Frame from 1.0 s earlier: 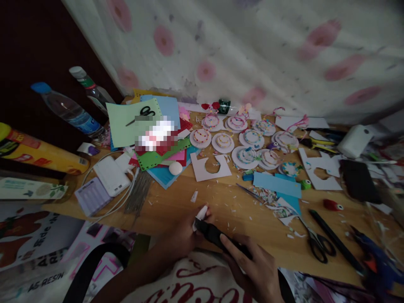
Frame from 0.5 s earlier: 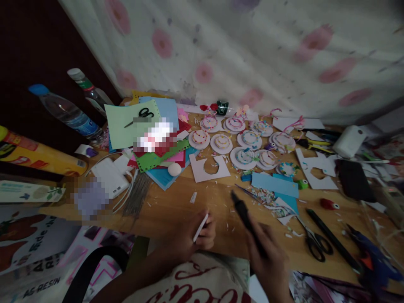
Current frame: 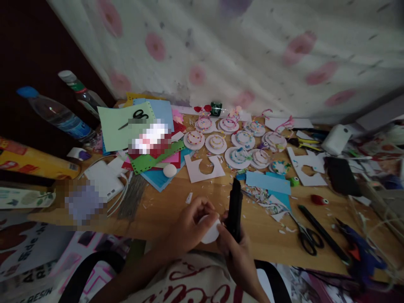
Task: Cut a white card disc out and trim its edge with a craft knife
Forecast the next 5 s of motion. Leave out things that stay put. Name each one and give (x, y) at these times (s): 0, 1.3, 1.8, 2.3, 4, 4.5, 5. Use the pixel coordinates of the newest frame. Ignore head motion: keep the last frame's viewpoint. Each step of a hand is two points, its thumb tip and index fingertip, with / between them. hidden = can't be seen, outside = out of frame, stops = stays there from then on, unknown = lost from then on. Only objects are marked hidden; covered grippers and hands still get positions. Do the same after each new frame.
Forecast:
white card disc: (210, 229) (206, 220) (201, 226) (195, 233) hidden (194, 218) (204, 227)
black craft knife: (235, 212) (227, 224) (227, 240) (247, 218) (232, 240) (223, 237) (246, 222)
left hand: (215, 213)/(212, 211) (206, 205)/(205, 216) unknown
right hand: (220, 221)/(223, 217) (222, 236)/(220, 223) (226, 247)/(224, 231) (241, 223)/(240, 218) (229, 247)/(225, 229) (234, 246)/(224, 227) (238, 230)/(238, 214)

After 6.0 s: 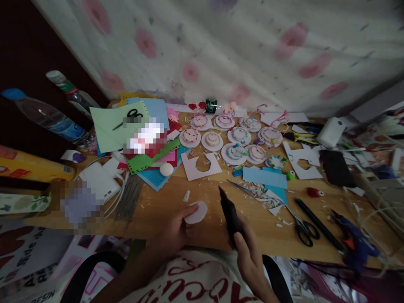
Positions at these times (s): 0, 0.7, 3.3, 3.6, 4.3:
white card disc: (196, 213) (189, 222) (193, 216) (197, 213) (205, 208)
black craft knife: (232, 219) (234, 218) (225, 238) (244, 220) (262, 220)
left hand: (199, 204)/(192, 217) (196, 210)/(184, 228) (197, 209)/(199, 215) unknown
right hand: (234, 234)/(227, 213) (235, 227)/(231, 208) (228, 245)/(226, 221) (240, 224)/(237, 209) (256, 224)/(254, 222)

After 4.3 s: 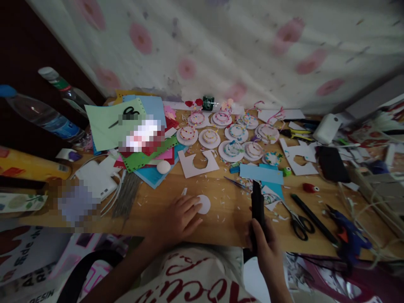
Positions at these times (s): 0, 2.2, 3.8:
black craft knife: (258, 215) hidden (227, 216)
left hand: (199, 219)/(203, 206) (210, 250)/(208, 216) (207, 229)/(208, 212)

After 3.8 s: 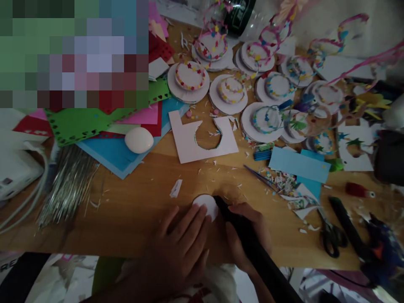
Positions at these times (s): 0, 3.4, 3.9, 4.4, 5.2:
white card disc: (205, 210) (203, 231) (206, 223) (189, 241) (176, 264)
black craft knife: (252, 248) (279, 258) (321, 282) (314, 276) (266, 298)
right hand: (230, 219)/(230, 211) (271, 236)/(254, 215) (326, 286)/(302, 244) outside/(288, 233) outside/(262, 297)

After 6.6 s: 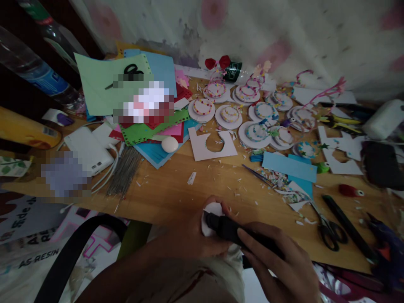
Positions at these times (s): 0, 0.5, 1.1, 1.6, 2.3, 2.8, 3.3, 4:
black craft knife: (241, 236) (239, 238) (240, 237) (243, 241) (241, 242) (241, 245) (251, 247) (273, 236)
left hand: (237, 243)/(227, 220) (230, 248)/(228, 219) (228, 244)/(228, 216) (231, 240)/(226, 214) (239, 245)/(228, 217) (241, 249)/(227, 217) (235, 251)/(229, 223) (234, 241)/(224, 217)
right hand: (250, 243)/(238, 232) (251, 244)/(236, 235) (250, 244)/(233, 235) (256, 245)/(238, 239) (254, 249)/(237, 244) (258, 253)/(237, 247) (261, 250)/(245, 245) (269, 241)/(269, 221)

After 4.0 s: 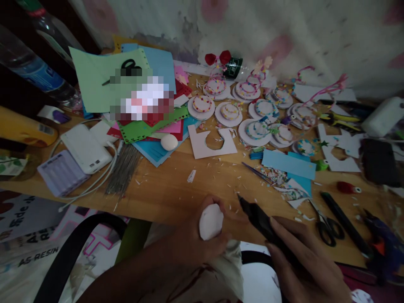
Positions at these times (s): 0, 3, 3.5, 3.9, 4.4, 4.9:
white card disc: (211, 221) hidden (197, 200) (212, 183) (215, 193) (215, 193)
black craft knife: (273, 233) (237, 224) (261, 207) (266, 212) (281, 234) (268, 226)
right hand: (269, 238)/(269, 218) (239, 230)/(235, 214) (256, 213)/(254, 196) (261, 218)/(253, 209) (277, 247)/(268, 224) (270, 233)/(266, 209)

